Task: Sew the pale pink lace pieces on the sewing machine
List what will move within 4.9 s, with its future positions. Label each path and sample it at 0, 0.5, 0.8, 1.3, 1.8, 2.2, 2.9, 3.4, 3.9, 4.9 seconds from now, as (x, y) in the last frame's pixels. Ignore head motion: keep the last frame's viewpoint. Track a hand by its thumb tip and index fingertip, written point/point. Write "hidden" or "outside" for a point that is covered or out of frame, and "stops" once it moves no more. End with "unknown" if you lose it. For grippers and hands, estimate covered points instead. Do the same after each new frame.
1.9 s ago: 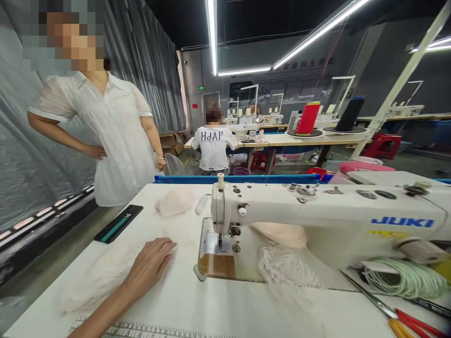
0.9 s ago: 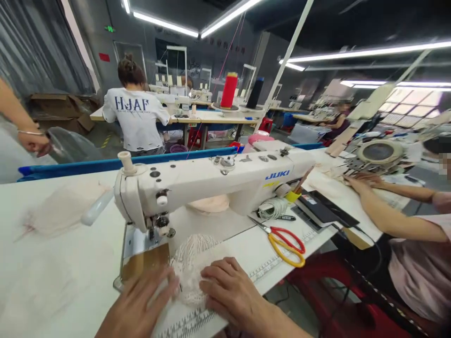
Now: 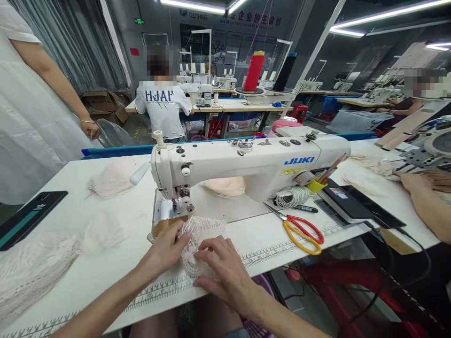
pale pink patterned lace piece: (199, 242) (182, 264) (184, 327) outside outside outside outside outside outside outside
left hand: (194, 232)/(184, 240) (170, 256)/(167, 236) (185, 302)/(187, 308) (176, 328)/outside (162, 319)/outside outside outside outside outside outside
right hand: (194, 283)/(196, 257) (195, 271)/(194, 278) (197, 289)/(200, 302) (185, 312)/(205, 333) outside (186, 335)/(183, 329) (238, 329)/outside outside outside outside

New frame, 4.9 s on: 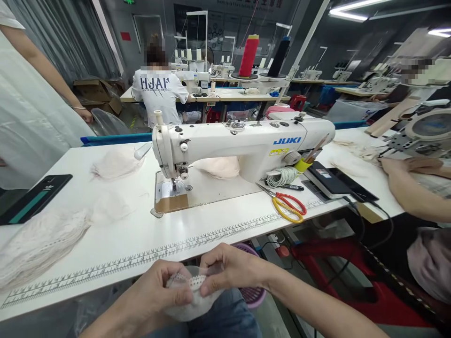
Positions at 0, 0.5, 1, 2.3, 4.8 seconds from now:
pale pink patterned lace piece: (190, 294) (186, 294) (170, 247) (163, 230) (166, 198)
left hand: (199, 292)/(190, 297) (193, 290)/(185, 299) (181, 230)/(177, 235) (178, 211)/(172, 219) unknown
right hand: (207, 306)/(203, 289) (199, 298)/(202, 291) (189, 237)/(180, 235) (176, 210)/(171, 214) (184, 195)/(176, 190)

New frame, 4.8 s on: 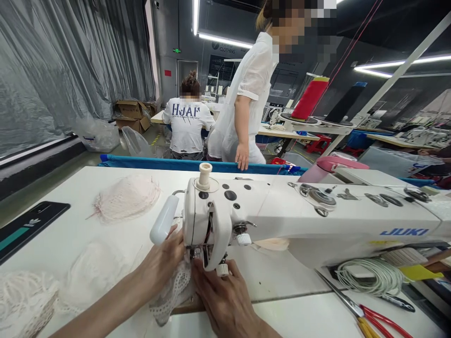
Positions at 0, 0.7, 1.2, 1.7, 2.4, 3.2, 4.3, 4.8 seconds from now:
pale pink patterned lace piece: (175, 286) (177, 250) (175, 242) outside outside outside (181, 276) (177, 259)
right hand: (204, 284)/(192, 269) (195, 294)/(192, 280) (201, 285)/(196, 276) (206, 301)/(201, 293) outside/(195, 334) unknown

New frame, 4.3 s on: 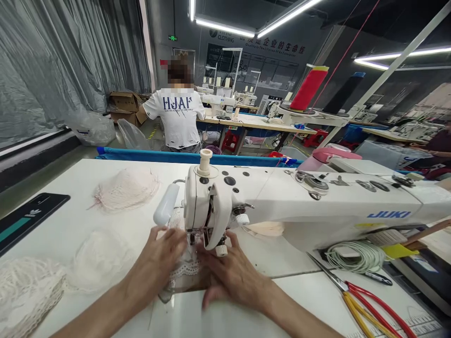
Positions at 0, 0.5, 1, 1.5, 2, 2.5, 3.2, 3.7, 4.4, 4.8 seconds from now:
pale pink patterned lace piece: (183, 258) (179, 243) (179, 241) (179, 241) (178, 236) (178, 226) (179, 231) (178, 229) (173, 261) (171, 310)
right hand: (193, 290)/(199, 255) (200, 265)/(198, 265) (202, 262)/(198, 267) (203, 266)/(197, 272) (197, 273)/(197, 269) (196, 263)/(201, 252) (198, 269)/(207, 261) (197, 269)/(200, 255) (186, 326)/(189, 276) outside

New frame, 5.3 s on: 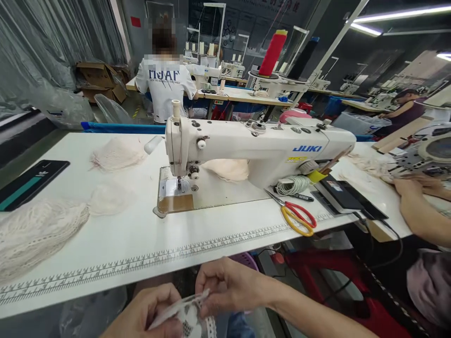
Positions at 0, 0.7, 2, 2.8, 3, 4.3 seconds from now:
pale pink patterned lace piece: (189, 317) (180, 310) (150, 286) (154, 199) (168, 203) (147, 206)
left hand: (186, 321)/(178, 325) (184, 302)/(171, 307) (159, 250)/(152, 262) unknown
right hand: (202, 326)/(200, 306) (198, 289)/(197, 297) (183, 272)/(186, 275) (181, 202)/(178, 204) (180, 203)/(177, 205) (197, 201)/(193, 202)

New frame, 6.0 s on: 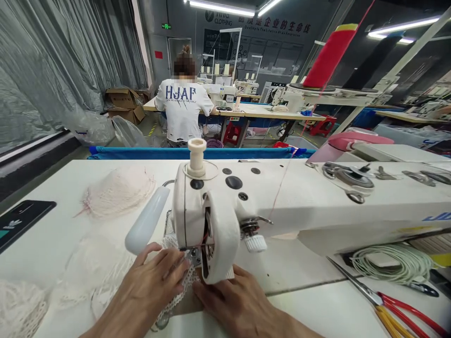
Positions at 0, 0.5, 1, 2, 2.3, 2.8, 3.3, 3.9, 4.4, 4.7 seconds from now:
pale pink patterned lace piece: (148, 282) (150, 249) (148, 250) (152, 248) (149, 245) hidden hidden (296, 307) stops
sheer pale pink mesh piece: (86, 270) (86, 270) (86, 270) (86, 270) (86, 270) (86, 270) outside outside outside outside
right hand: (205, 294)/(197, 287) (198, 280)/(194, 265) (195, 294)/(193, 270) (194, 298)/(192, 274) (197, 296)/(192, 274) unknown

